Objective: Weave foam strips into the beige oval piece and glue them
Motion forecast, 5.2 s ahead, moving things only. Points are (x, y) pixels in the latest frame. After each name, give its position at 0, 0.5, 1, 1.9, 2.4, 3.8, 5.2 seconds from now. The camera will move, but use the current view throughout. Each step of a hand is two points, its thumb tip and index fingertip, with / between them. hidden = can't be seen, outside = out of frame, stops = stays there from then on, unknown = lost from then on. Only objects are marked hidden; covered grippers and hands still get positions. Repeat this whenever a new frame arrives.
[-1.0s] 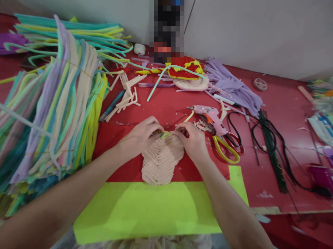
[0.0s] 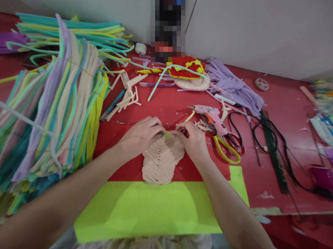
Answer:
beige woven oval piece: (162, 159) (162, 159) (162, 159) (162, 159) (162, 159) (162, 158) (165, 130)
left hand: (163, 136)/(165, 134) (163, 135)/(165, 132) (161, 137)/(166, 135) (164, 136)/(166, 134) (164, 136)/(166, 134) (162, 134)/(159, 130) (162, 126)/(160, 124)
right hand: (175, 131)/(176, 131) (174, 131)/(176, 131) (175, 131)/(176, 131) (174, 131)/(176, 130) (173, 131)/(175, 130) (183, 130)/(181, 132) (190, 127)/(200, 108)

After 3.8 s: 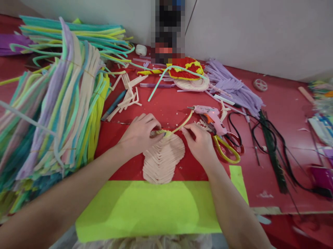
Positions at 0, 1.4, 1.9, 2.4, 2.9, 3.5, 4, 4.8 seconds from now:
beige woven oval piece: (163, 158) (165, 130) (165, 130) (163, 135) (162, 158) (163, 161) stops
pale yellow fuzzy strip: (184, 124) (195, 118) (193, 120) (192, 123) (191, 123) (189, 123) (190, 123) (190, 127)
left hand: (163, 134)/(159, 130) (163, 126)/(161, 124) (162, 126)/(161, 122) (162, 125)/(160, 110) (160, 123)/(159, 129) (165, 135)/(164, 130) (166, 139)/(166, 134) (164, 138)/(165, 133)
right hand: (183, 130)/(181, 132) (190, 127)/(200, 109) (199, 122)/(193, 116) (187, 131)/(189, 116) (179, 142)/(176, 134) (178, 140)/(174, 133) (182, 135)/(176, 133) (181, 141)/(183, 137)

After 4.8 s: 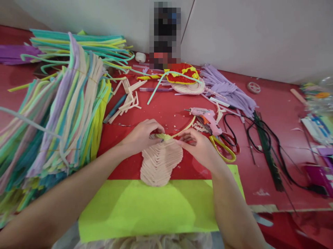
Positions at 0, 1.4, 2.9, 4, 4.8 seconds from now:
beige woven oval piece: (160, 160) (163, 139) (160, 147) (159, 149) (159, 145)
pale yellow fuzzy strip: (186, 128) (200, 108) (206, 121) (208, 125) (197, 116)
left hand: (162, 138)/(163, 134) (160, 123)/(160, 122) (164, 130)/(163, 126) (165, 131)/(163, 128) (162, 127)/(158, 124)
right hand: (178, 141)/(180, 137) (188, 130)/(201, 116) (170, 133)/(171, 132) (169, 133)/(169, 133) (211, 125)/(215, 125)

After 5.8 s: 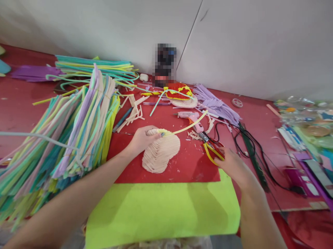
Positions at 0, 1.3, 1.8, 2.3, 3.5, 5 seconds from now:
scissors with yellow and red handles: (208, 145) (228, 141) (213, 152) (201, 154) hidden (194, 150)
right hand: (216, 156)/(217, 148) (221, 149)/(219, 156) (213, 168)/(203, 156) (198, 160)/(201, 160) unknown

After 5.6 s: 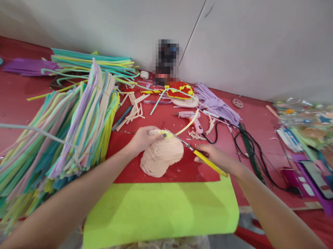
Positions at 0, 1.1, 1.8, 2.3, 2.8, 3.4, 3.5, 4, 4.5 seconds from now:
beige woven oval piece: (161, 153) (162, 151) (165, 148) (165, 151) (165, 162) stops
pale yellow fuzzy strip: (189, 124) (173, 120) stops
pink hot glue gun: (191, 118) (191, 118) (191, 118) (191, 118) (193, 117) (202, 111) (202, 110) (193, 124) (188, 127)
left hand: (167, 135)/(163, 135) (166, 134)/(162, 134) (163, 130)/(162, 130) (164, 132)/(161, 133) (167, 141)/(165, 142) (167, 146)/(166, 138) (167, 150)/(165, 142) stops
right hand: (192, 160)/(196, 159) (202, 154)/(201, 146) (175, 133)/(174, 134) (190, 128)/(187, 129) (199, 126)/(200, 127) (205, 124)/(208, 120) (206, 123)/(209, 116) (191, 135)/(200, 126) (186, 136)/(195, 127)

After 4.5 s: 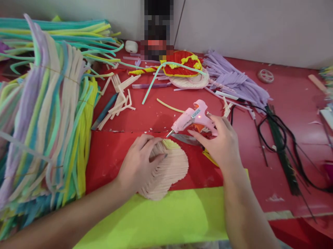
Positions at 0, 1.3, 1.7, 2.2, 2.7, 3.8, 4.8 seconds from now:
pink hot glue gun: (194, 118) (190, 123) (190, 122) (190, 121) (191, 117) (204, 110) (203, 112)
left hand: (162, 152)/(162, 140) (161, 152)/(162, 144) (161, 152)/(162, 143) (161, 152)/(162, 143) (161, 152)/(162, 142) (162, 154)/(162, 143) (165, 164)/(164, 144)
right hand: (191, 131)/(204, 117) (198, 131)/(199, 118) (199, 130)/(200, 117) (199, 130)/(201, 117) (196, 128)/(203, 115) (202, 120)/(213, 113) (179, 154)/(173, 147)

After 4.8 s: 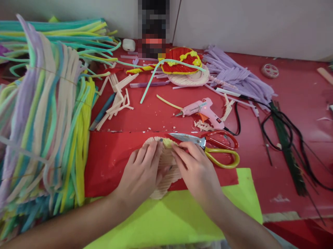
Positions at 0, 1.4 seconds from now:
left hand: (163, 164)/(162, 144) (159, 156)/(161, 141)

